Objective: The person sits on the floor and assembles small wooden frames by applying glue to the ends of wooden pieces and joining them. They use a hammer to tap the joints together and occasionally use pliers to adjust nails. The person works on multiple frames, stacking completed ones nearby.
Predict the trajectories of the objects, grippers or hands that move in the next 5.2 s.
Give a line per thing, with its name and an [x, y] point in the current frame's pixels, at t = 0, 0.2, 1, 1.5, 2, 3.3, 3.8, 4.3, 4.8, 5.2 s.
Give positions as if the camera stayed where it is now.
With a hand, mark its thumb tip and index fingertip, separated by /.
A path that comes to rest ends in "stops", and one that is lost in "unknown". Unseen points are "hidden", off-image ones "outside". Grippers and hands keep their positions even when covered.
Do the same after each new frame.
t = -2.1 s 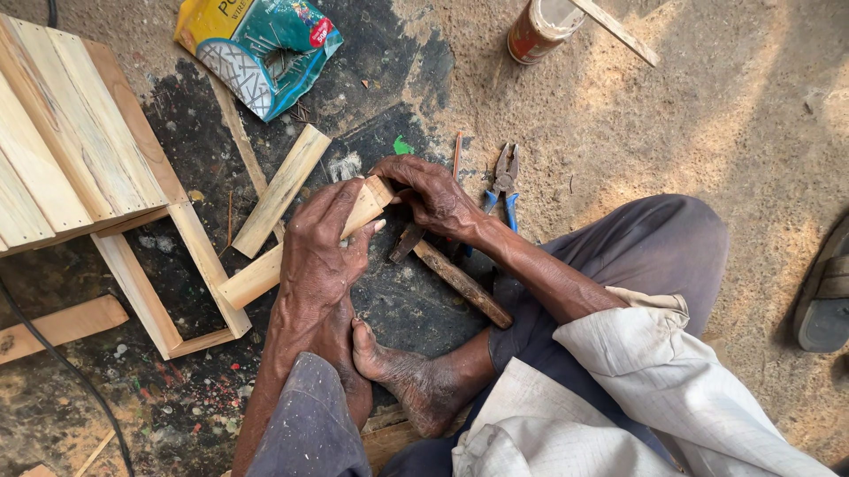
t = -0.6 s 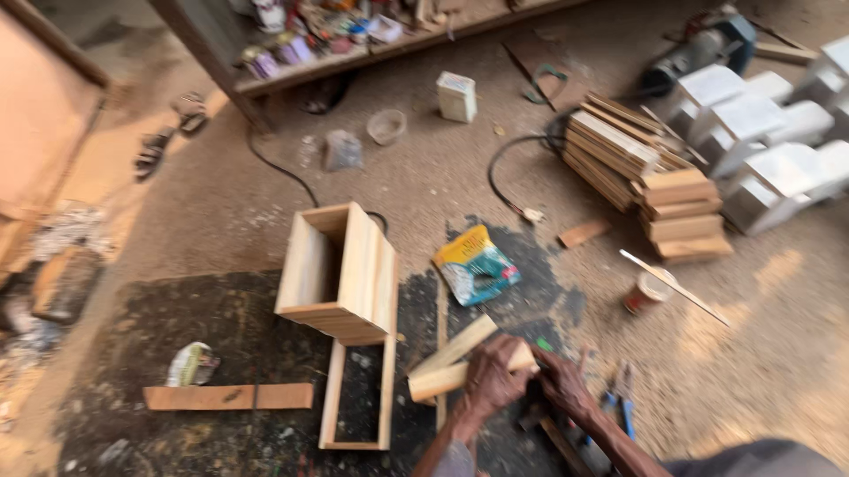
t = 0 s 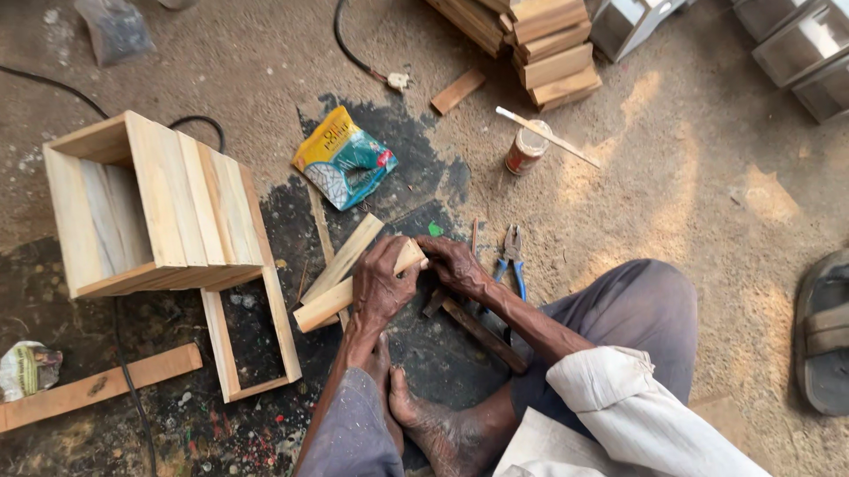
thin wooden glue stick: [548, 138] [548, 138] [548, 138] [561, 130] [539, 177] [480, 239] [520, 200] [572, 125] [569, 131] [575, 121]
right hand: [413, 257]/[396, 224] [414, 259]/[398, 228] [421, 259]/[408, 226] [560, 150]/[597, 122] [567, 187]/[560, 189] [508, 248]/[505, 242] [557, 220]/[558, 213] [586, 140]/[581, 141] [576, 148]/[574, 147] [574, 140]/[573, 139]

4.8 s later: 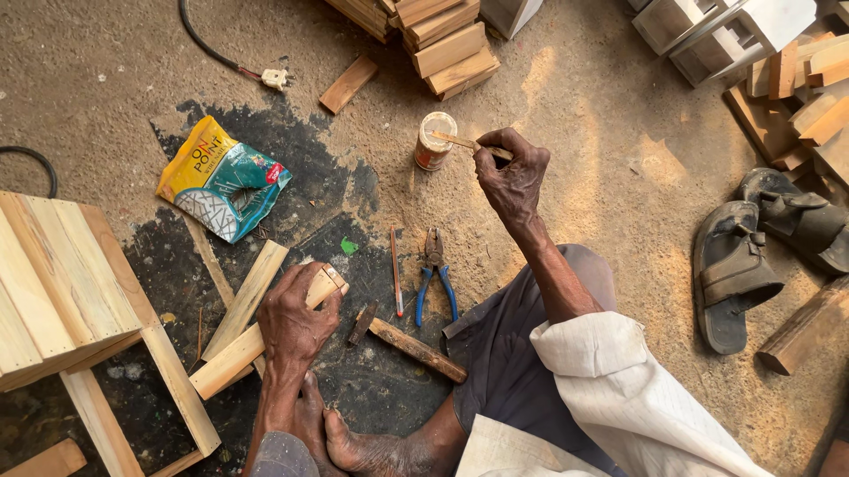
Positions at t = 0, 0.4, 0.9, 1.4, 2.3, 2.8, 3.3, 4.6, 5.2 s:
thin wooden glue stick: [471, 144] [472, 139] [487, 135] [437, 212] [408, 257] [405, 255] [410, 255] [400, 255] [403, 259]
right hand: [483, 146]/[482, 145] [480, 139]/[479, 138] [504, 122]/[499, 127] [479, 207]/[473, 206] [435, 241]/[426, 241] [431, 242]/[424, 240] [435, 242]/[427, 238] [428, 262]/[418, 254] [430, 263]/[421, 255]

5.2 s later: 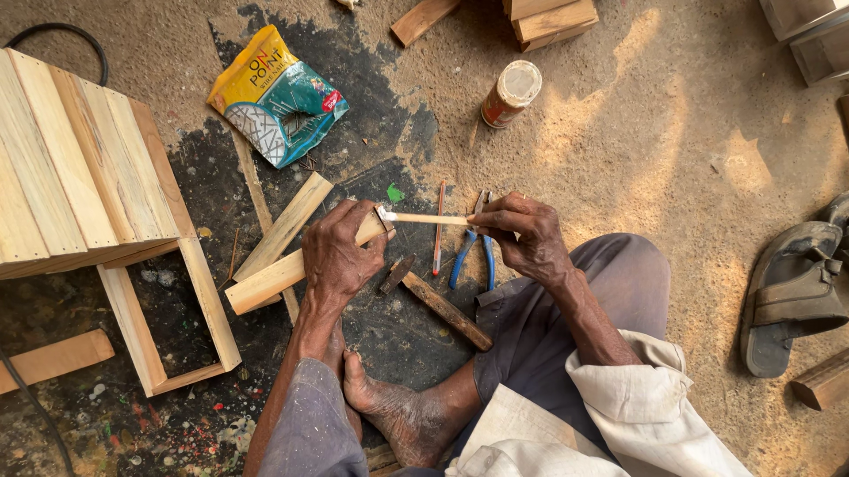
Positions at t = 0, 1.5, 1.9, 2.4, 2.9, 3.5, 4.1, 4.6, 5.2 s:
thin wooden glue stick: [451, 220] [450, 221] [454, 218] [485, 171] [525, 78] [528, 82] [549, 91] stops
right hand: [479, 229]/[471, 220] [484, 230]/[467, 225] [487, 224]/[471, 218] [511, 175]/[503, 177] [545, 96]/[547, 79] [538, 102]/[551, 74] [408, 222]/[404, 174] [391, 229]/[368, 198] [392, 234]/[369, 207]

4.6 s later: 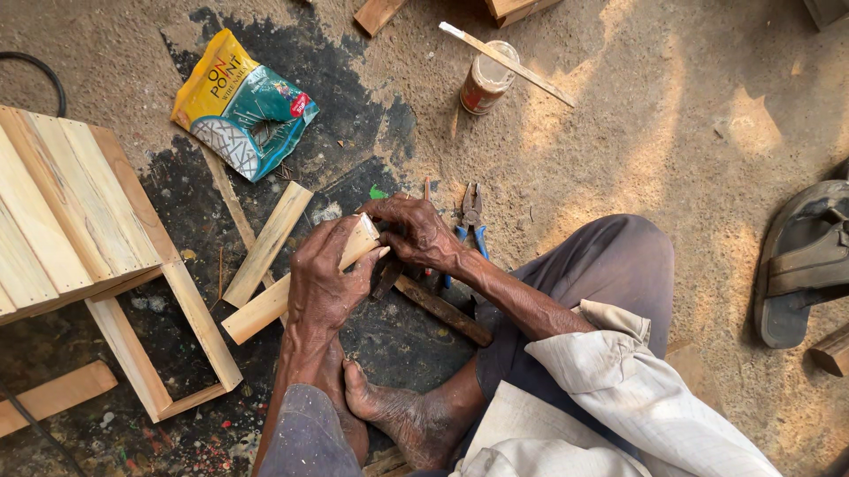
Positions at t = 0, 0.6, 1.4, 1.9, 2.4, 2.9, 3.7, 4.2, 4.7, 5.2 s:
right hand: [376, 233]/[347, 204] [379, 236]/[351, 212] [381, 237]/[354, 214] [376, 238]/[352, 215] [377, 237]/[350, 214] [374, 240]/[350, 217] [369, 237]/[340, 206] [378, 256]/[350, 206] [379, 253]/[344, 209] [412, 299]/[398, 252]

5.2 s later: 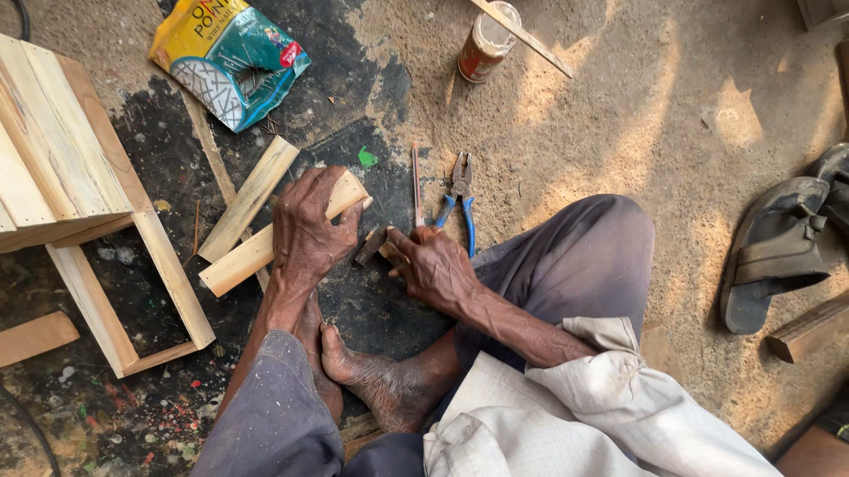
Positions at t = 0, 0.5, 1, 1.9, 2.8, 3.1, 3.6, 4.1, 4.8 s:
hammer with wooden handle: [414, 273] [426, 283] [413, 193] [408, 210] [409, 196] [416, 197] [411, 205] [424, 205] [422, 200]
left hand: [357, 205]/[341, 167] [351, 206]/[338, 175] [349, 209]/[334, 175] [354, 209]/[337, 174] [362, 201]/[345, 183] [360, 201]/[344, 180] [357, 205]/[341, 188] [353, 201]/[338, 182] [356, 204]/[343, 189]
right hand: [393, 266]/[381, 218] [410, 283]/[404, 260] [389, 214]/[405, 155] [388, 237]/[407, 170] [401, 217]/[387, 181] [409, 210]/[392, 182] [421, 222]/[386, 190] [420, 216]/[396, 190] [429, 216]/[392, 189]

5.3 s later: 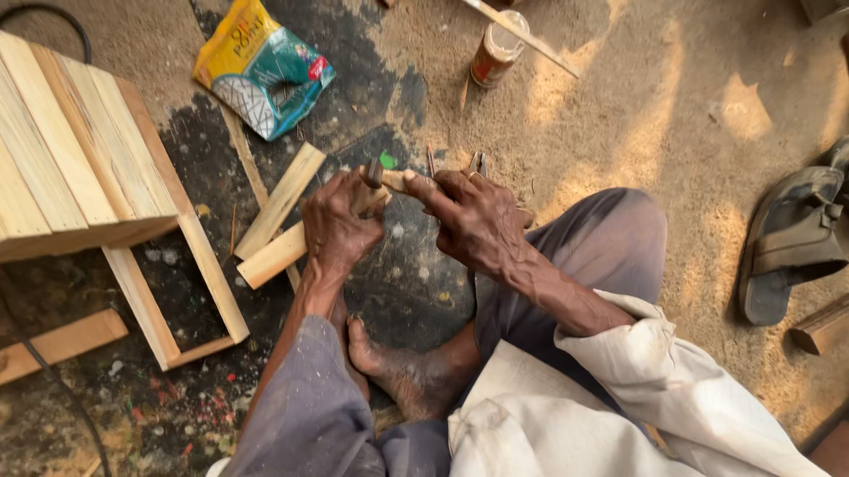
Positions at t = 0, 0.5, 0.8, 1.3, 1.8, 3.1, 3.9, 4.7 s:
long pale wooden slat with short end piece: [309, 238] [309, 237] [310, 237] [310, 238] [309, 238] [312, 234] [326, 222] [357, 256]
hammer with wooden handle: [438, 189] [437, 192] [440, 195] [439, 188] [442, 194] [438, 191] [421, 275] [421, 275]
left hand: [381, 201]/[365, 181] [374, 205]/[368, 180] [379, 200]/[364, 189] [380, 204]/[367, 174] [380, 202]/[368, 179] [382, 203]/[368, 171] [256, 281]/[242, 261] [291, 289]/[250, 248]
right hand: [442, 208]/[412, 182] [442, 211]/[413, 181] [446, 218]/[408, 185] [441, 208]/[413, 181] [436, 208]/[411, 183] [433, 210]/[440, 170] [439, 263]/[432, 223] [409, 203]/[399, 155]

